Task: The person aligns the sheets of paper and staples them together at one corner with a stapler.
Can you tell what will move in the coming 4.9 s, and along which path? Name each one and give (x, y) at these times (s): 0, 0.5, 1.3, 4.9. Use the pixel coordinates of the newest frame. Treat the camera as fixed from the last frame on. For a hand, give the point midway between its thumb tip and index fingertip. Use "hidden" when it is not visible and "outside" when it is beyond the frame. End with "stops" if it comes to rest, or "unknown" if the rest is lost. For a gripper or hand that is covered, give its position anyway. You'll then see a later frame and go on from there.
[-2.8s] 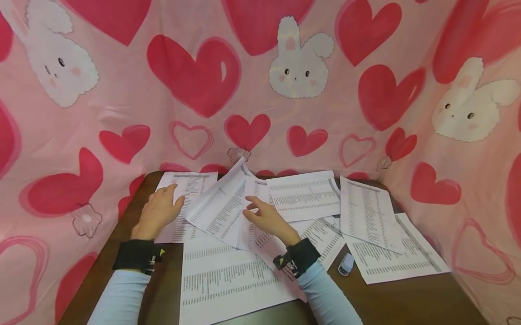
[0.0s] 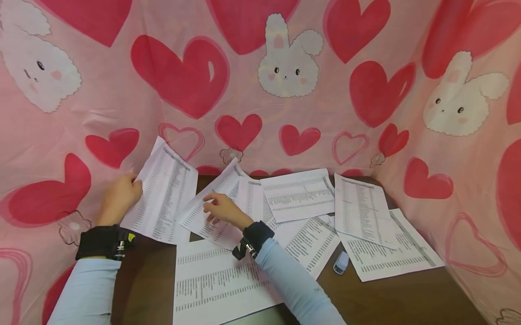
printed paper sheet: (161, 192) (155, 176) (159, 168) (137, 282)
left hand: (134, 184) (126, 163) (126, 158) unknown
right hand: (198, 204) (196, 195) (195, 178) (171, 268)

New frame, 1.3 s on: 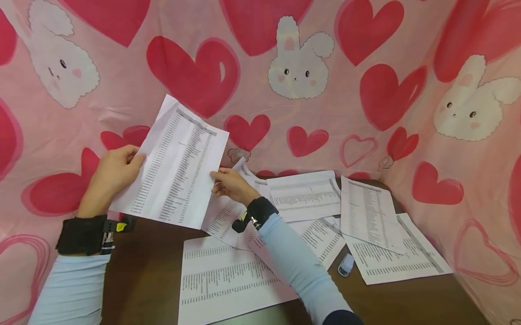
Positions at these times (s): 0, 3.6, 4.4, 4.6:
printed paper sheet: (173, 164) (148, 267) (146, 269) (144, 271)
right hand: (204, 176) (179, 262) (190, 249) (195, 241)

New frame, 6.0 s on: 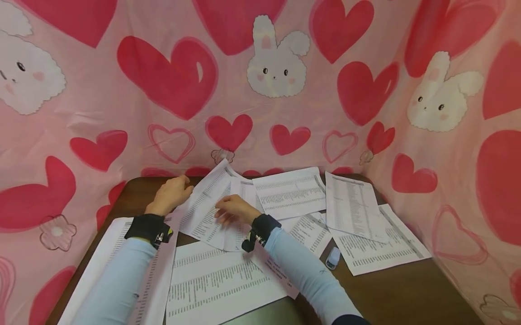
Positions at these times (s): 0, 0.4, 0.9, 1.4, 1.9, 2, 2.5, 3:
printed paper sheet: (209, 204) (209, 204) (209, 204) (210, 204) (212, 203) (213, 199) (215, 186) (209, 168)
left hand: (184, 185) (187, 185) (185, 185) (187, 191) (188, 193) (188, 190) (186, 177) (175, 161)
right hand: (210, 208) (216, 204) (217, 203) (221, 205) (223, 205) (223, 205) (224, 201) (229, 186)

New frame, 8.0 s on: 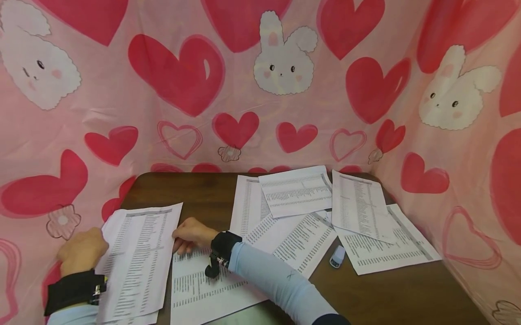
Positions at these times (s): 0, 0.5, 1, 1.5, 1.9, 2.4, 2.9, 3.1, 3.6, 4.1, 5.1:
printed paper sheet: (139, 262) (141, 257) (152, 241) (156, 242) (144, 241) stops
right hand: (167, 242) (167, 237) (183, 226) (185, 225) (204, 215) (230, 217) (235, 233) (238, 236) (266, 227) (289, 215) (324, 208)

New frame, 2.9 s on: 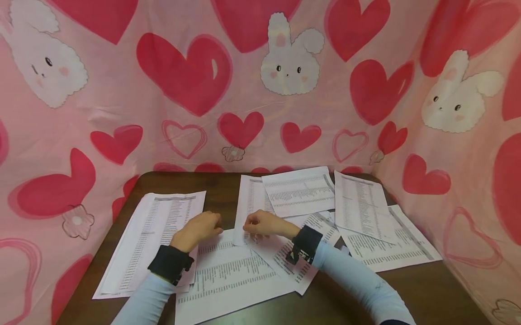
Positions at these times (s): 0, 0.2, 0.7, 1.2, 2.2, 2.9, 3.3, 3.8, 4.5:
left hand: (216, 232) (219, 233) (235, 229) (253, 228) (280, 231) (318, 223) (323, 217) (327, 218) (329, 221)
right hand: (241, 233) (243, 236) (271, 227) (293, 215) (328, 208) (359, 209) (369, 212) (380, 216) (389, 221)

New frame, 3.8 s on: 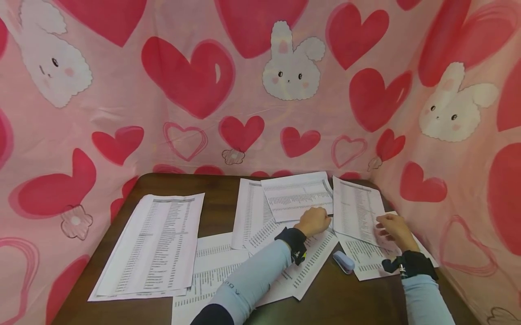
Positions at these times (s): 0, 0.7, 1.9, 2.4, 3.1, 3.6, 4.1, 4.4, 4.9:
printed paper sheet: (357, 209) (357, 209) (357, 210) (359, 205) (352, 196) (344, 195) (333, 195) (325, 193) (311, 189)
left hand: (325, 223) (328, 226) (324, 226) (324, 221) (317, 212) (308, 203) (297, 195) (288, 195) (274, 192)
right hand: (378, 221) (387, 227) (385, 228) (386, 223) (379, 217) (370, 212) (359, 207) (350, 206) (339, 200)

